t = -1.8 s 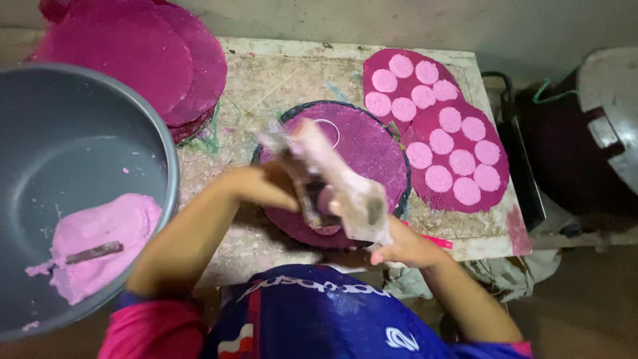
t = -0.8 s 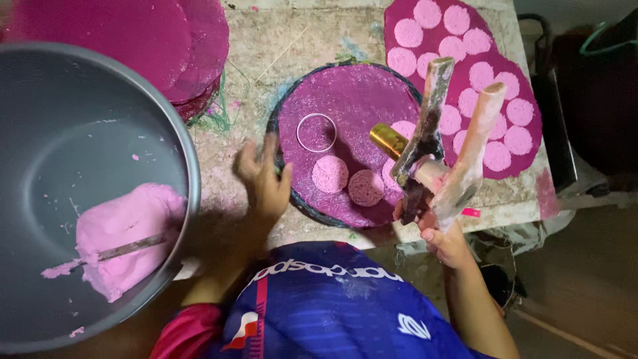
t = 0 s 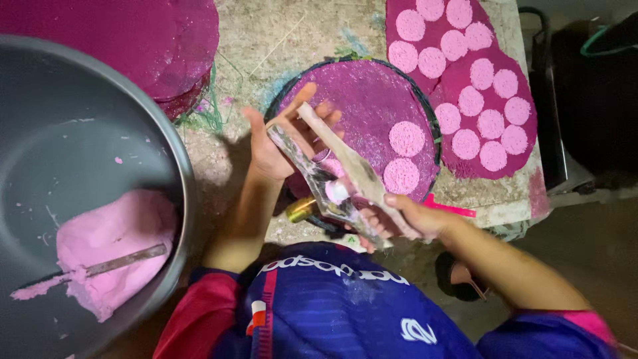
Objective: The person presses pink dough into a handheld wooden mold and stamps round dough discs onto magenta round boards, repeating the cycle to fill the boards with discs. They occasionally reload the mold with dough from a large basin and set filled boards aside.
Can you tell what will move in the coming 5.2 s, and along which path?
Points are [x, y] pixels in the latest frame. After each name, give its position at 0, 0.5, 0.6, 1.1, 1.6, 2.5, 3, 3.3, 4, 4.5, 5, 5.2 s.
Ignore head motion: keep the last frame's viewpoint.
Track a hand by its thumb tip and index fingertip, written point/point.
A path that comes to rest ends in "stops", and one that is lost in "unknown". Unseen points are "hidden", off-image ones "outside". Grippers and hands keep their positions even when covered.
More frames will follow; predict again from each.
wooden dough press with brass nozzle: [341, 182] [318, 120] [311, 123] [325, 113] [327, 119] [396, 99] [467, 141] [469, 157] [449, 165] [339, 170] [304, 145] [316, 142]
white ring mold: [310, 142] [310, 142] [310, 142] [310, 142] [310, 142] [312, 143] [323, 91] [314, 92] [302, 150] [302, 166] stops
left hand: [246, 110]/[314, 88] [213, 61]/[235, 75] [209, 66]/[230, 80] [235, 50]/[255, 63] [237, 61]/[257, 72] [309, 167]/[315, 110] [320, 106]/[304, 49] [278, 126]/[273, 104] [298, 175]/[303, 169] [264, 101]/[288, 93] [195, 95]/[228, 113] [221, 94]/[247, 114]
right hand: [382, 190]/[360, 214] [349, 130]/[362, 165] [339, 135]/[355, 169] [352, 128]/[362, 142] [352, 131]/[366, 156] [432, 150]/[386, 145] [487, 185]/[440, 164] [489, 199]/[441, 175] [468, 209]/[421, 180] [372, 172]/[367, 207] [329, 153]/[336, 157] [343, 152]/[360, 160]

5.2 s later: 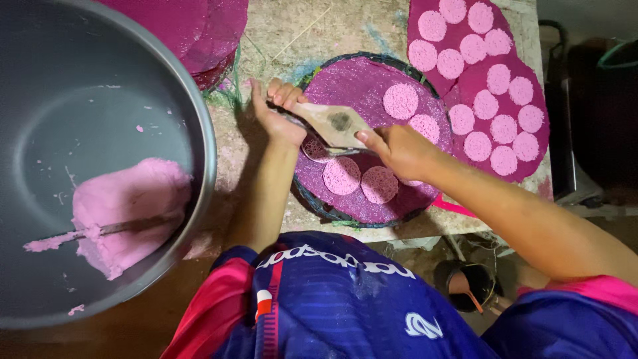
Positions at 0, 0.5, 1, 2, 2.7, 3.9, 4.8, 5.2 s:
wooden dough press with brass nozzle: [334, 126] [321, 122] [339, 105] [403, 113] [439, 134] [377, 205] [54, 299] outside
white ring mold: [317, 147] [317, 147] [317, 147] [324, 142] [321, 141] [383, 144] stops
left hand: [246, 70]/[269, 92] [228, 63]/[257, 84] [245, 48]/[275, 66] [307, 150]/[318, 127] [315, 166]/[310, 110] [380, 217]/[400, 167] [33, 311]/[67, 291] [1, 253]/[4, 245]
right hand: [359, 137]/[375, 149] [346, 132]/[349, 139] [365, 118]/[376, 131] [423, 151]/[397, 154] [453, 175]/[422, 180] [407, 248]/[418, 223] [210, 308]/[218, 271] [41, 202]/outside

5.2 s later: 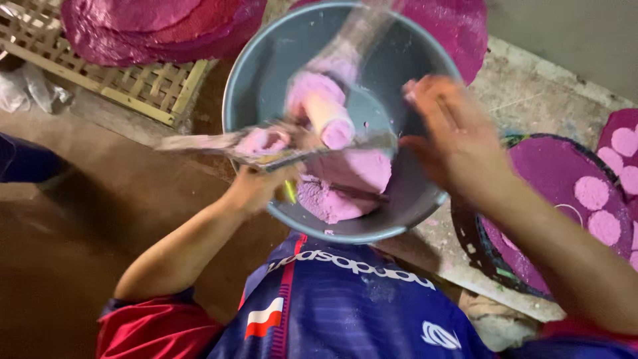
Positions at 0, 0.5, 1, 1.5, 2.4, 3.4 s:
wooden dough press with brass nozzle: [294, 125] [257, 130] [260, 139] [259, 136] [264, 124] [299, 143]
flat dough spatula stick: [344, 189] [344, 189] [344, 189] [330, 186] hidden [348, 165]
left hand: [298, 170]/[297, 165] [279, 142]/[258, 111] [284, 150]/[263, 119] [286, 144]/[269, 116] [288, 132]/[266, 101] [312, 160]/[312, 125]
right hand: [412, 151]/[413, 103] [351, 182]/[357, 171] [298, 195]/[296, 187] [356, 196]/[356, 184] [386, 226]/[366, 214] [417, 195]/[402, 176]

